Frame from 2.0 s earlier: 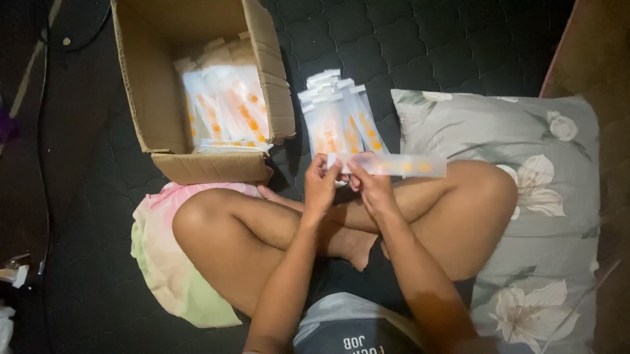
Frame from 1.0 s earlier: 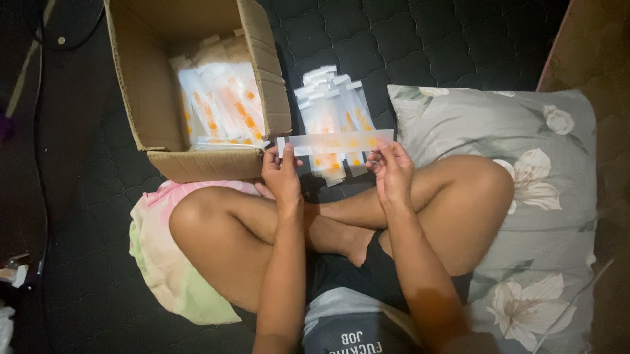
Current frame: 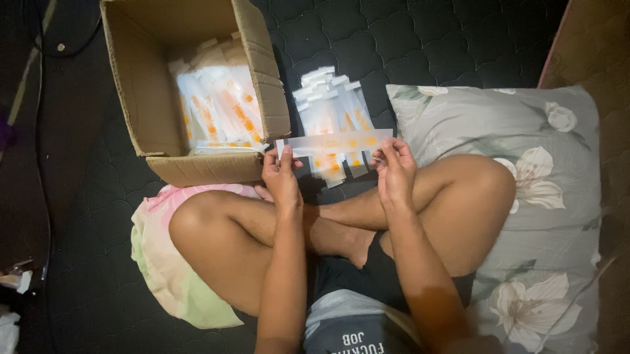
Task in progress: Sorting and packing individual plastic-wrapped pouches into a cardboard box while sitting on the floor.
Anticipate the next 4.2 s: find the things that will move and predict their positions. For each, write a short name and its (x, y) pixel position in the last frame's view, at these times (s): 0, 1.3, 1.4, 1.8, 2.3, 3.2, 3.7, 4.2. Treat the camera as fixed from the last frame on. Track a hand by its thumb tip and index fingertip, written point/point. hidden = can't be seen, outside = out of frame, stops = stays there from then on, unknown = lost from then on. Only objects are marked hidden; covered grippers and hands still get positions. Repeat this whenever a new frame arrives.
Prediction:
translucent plastic pouch with orange print: (335, 143) (345, 160) (341, 161) (332, 155) (332, 154) (330, 154) (330, 154) (355, 162)
left hand: (286, 149)/(285, 150) (338, 125)/(335, 132) (330, 110)/(327, 119) (323, 102)/(321, 108) (322, 101)/(320, 108) (320, 102)/(318, 108) (320, 102)/(318, 107) (342, 158)/(341, 160)
right hand: (385, 144)/(388, 141) (354, 152)/(356, 139) (348, 159)/(351, 148) (337, 186)/(337, 177) (339, 189)/(338, 178) (340, 189)/(337, 188) (336, 187)/(337, 186) (367, 158)/(360, 161)

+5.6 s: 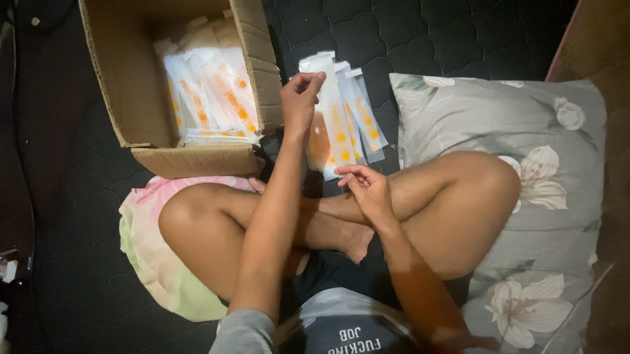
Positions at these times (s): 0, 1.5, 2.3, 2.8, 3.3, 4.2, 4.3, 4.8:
translucent plastic pouch with orange print: (336, 116) (316, 125) (311, 122) stops
translucent plastic pouch with orange print: hidden hidden hidden (227, 89) (217, 88) (254, 106) (271, 110) (333, 142)
left hand: (322, 74)/(321, 79) (294, 81)/(289, 74) (227, 109)/(224, 104) (237, 115)/(230, 110) (225, 107)/(216, 87) (246, 114)/(252, 107) (267, 119)/(269, 108) (300, 142)/(303, 136)
right hand: (347, 175)/(339, 167) (313, 162)/(311, 146) (244, 119)/(247, 106) (246, 122)/(246, 94) (233, 87)/(229, 83) (261, 103)/(248, 92) (277, 109)/(265, 94) (365, 146)/(359, 126)

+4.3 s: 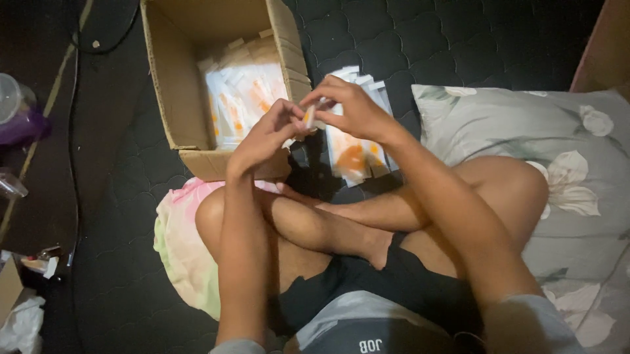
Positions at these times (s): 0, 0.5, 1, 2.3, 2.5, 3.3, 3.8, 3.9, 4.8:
translucent plastic pouch with orange print: (309, 117) (364, 148) (354, 147) (363, 140) (364, 141) (393, 164) (370, 145) (371, 146) (357, 156)
left hand: (306, 125)/(306, 116) (334, 148)/(336, 142) (330, 145)/(326, 139) (314, 135)/(318, 131) (315, 138)/(321, 133) (359, 181)/(359, 175) (366, 134)/(369, 133) (367, 136)/(370, 135) (347, 100)/(349, 102)
right hand: (315, 116)/(305, 103) (396, 151)/(389, 133) (375, 146)/(373, 143) (427, 133)/(423, 125) (428, 133)/(425, 125) (421, 115)/(422, 111) (372, 147)/(377, 118) (372, 148)/(378, 116) (363, 189)/(360, 171)

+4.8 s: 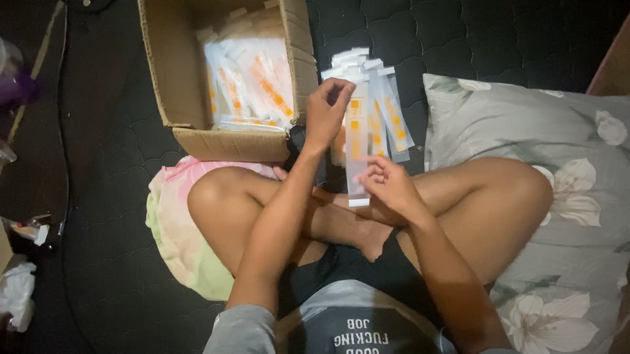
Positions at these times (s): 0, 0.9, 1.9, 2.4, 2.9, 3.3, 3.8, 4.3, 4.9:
translucent plastic pouch with orange print: (357, 145) (356, 147) (361, 141) (406, 140) (381, 137) (388, 135) stops
left hand: (351, 85)/(353, 86) (352, 88)/(353, 88) (341, 94)/(341, 94) (355, 141)/(354, 139) (321, 137)/(319, 136) (322, 131)/(322, 130) (321, 126)/(321, 123) stops
right hand: (360, 179)/(359, 161) (360, 182)/(357, 165) (376, 171)/(377, 164) (383, 154)/(381, 156) (410, 140)/(414, 140) stops

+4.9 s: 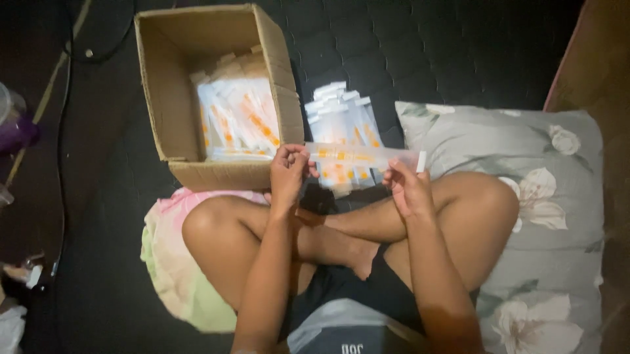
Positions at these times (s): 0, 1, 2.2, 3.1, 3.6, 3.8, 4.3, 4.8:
translucent plastic pouch with orange print: (365, 156) (359, 182) (343, 144) (340, 147) (361, 171) (363, 178) (355, 169) (345, 172)
left hand: (306, 154)/(306, 150) (352, 161)/(352, 162) (331, 110)/(330, 110) (329, 113)/(328, 111) (345, 160)/(345, 161) (347, 185)/(348, 181) (356, 146)/(359, 139) (337, 125)/(337, 122)
right hand: (392, 162)/(396, 162) (354, 169)/(359, 165) (356, 198)/(356, 182) (354, 201)/(353, 184) (369, 182)/(372, 180) (378, 164)/(376, 162) (361, 167)/(357, 155) (351, 200)/(348, 190)

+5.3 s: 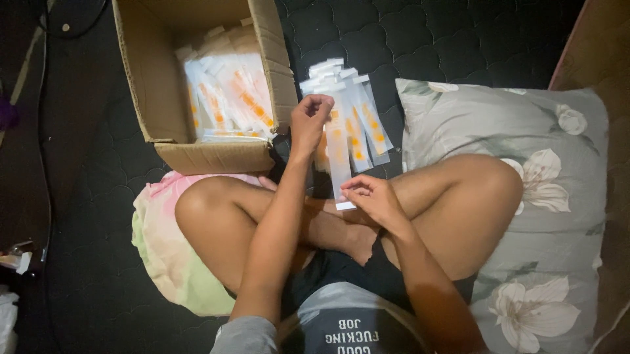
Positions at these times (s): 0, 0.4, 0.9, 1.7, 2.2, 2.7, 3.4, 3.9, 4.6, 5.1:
translucent plastic pouch with orange print: (339, 150) (339, 151) (340, 148) (393, 155) (362, 139) (360, 137) (360, 137) (385, 147) (356, 162) (336, 143)
left hand: (333, 101)/(332, 99) (335, 101)/(333, 98) (327, 97)/(326, 94) (333, 152)/(332, 151) (300, 138)/(300, 140) (298, 135)/(299, 136) (298, 132)/(299, 132) (330, 157)/(331, 155) (357, 150)/(360, 150) (335, 100)/(336, 106)
right hand: (345, 194)/(342, 184) (346, 195)/(342, 185) (349, 192)/(349, 180) (357, 145)/(359, 140) (396, 139)/(400, 140) (397, 140)/(400, 143) (396, 141)/(401, 142) (416, 136)/(422, 140) (359, 157)/(365, 137) (343, 181)/(346, 162)

